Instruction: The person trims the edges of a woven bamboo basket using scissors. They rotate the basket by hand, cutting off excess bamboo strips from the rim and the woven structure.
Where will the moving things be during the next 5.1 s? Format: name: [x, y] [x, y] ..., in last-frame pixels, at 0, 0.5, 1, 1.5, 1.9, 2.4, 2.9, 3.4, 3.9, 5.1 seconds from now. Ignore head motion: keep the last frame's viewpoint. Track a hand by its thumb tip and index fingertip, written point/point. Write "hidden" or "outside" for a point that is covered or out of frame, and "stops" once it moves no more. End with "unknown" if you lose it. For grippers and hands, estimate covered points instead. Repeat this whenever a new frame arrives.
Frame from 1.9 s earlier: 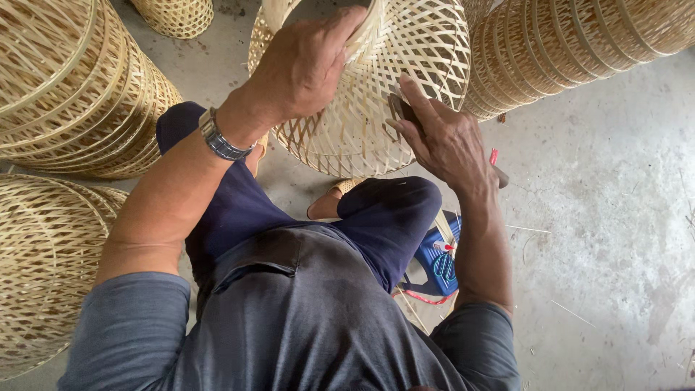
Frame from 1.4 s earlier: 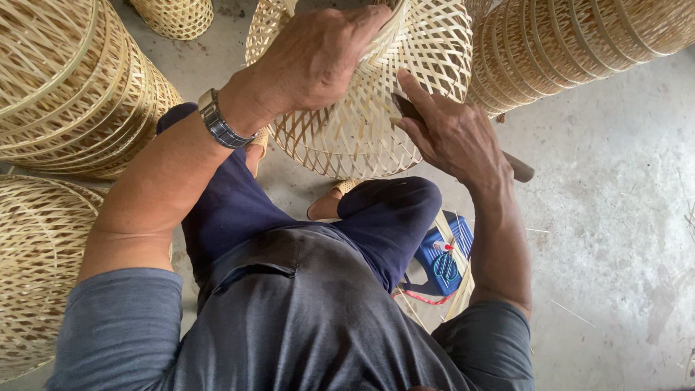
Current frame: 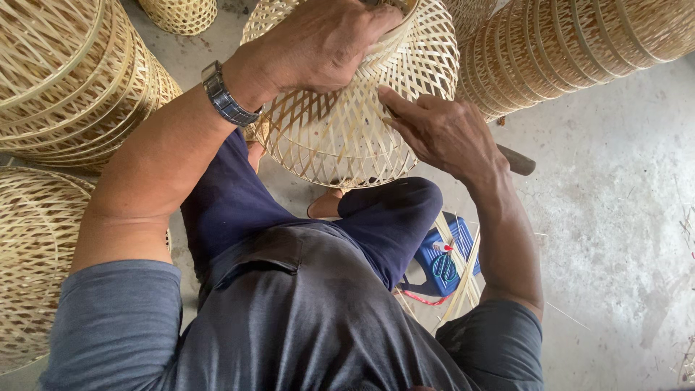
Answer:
flared woven bamboo basket: [354, 87] [352, 92] [359, 75] [367, 60] [399, 60] [388, 60] [386, 49] [379, 43] [380, 43] [375, 58]
dark metal knife: [462, 139] [487, 81] [461, 148] [425, 179] [431, 172] [433, 188] [424, 129] [431, 112] [459, 161] [294, 74]
left hand: [366, 36]/[390, 19] [360, 40]/[370, 26] unknown
right hand: [389, 124]/[383, 94] [470, 62]/[472, 32] [458, 106]/[471, 91] [452, 124]/[441, 127] [430, 135]/[452, 121] [464, 143]/[470, 123] [415, 114]/[448, 84] [415, 97]/[464, 64] [496, 124]/[494, 100] [266, 82]/[255, 23]

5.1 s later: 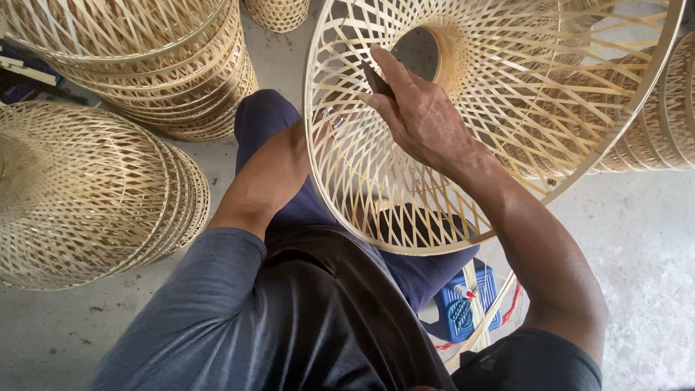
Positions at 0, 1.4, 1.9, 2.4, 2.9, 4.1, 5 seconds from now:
flared woven bamboo basket: [472, 103] [482, 108] [456, 104] [450, 111] [471, 148] [468, 92] [435, 68]
dark metal knife: [396, 100] [408, 107] [514, 144] [563, 182] [435, 120] [541, 231] [475, 133]
left hand: [331, 130]/[340, 116] [391, 67]/[407, 67] [389, 41]/[411, 49] [377, 35]/[401, 50] [387, 54]/[407, 74] [398, 62]/[406, 53] [419, 111]/[415, 98]
right hand: [368, 100]/[377, 48] [386, 89]/[381, 58] [536, 65]/[535, 33] [562, 155]/[600, 128] [408, 116]/[426, 73] [581, 182]/[613, 168] [464, 119]/[513, 87]

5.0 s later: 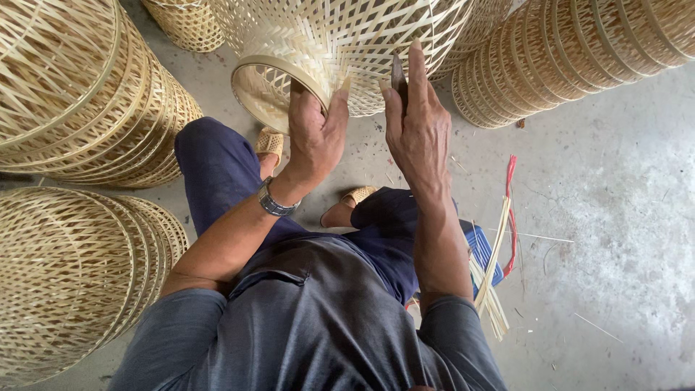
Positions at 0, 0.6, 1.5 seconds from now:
dark metal knife: [402, 98] [400, 120] [393, 128]
left hand: [342, 93]/[334, 81] [349, 98]/[340, 78] [350, 104]/[341, 88]
right hand: [388, 87]/[420, 41] [384, 94]/[402, 57] [380, 100]/[398, 68]

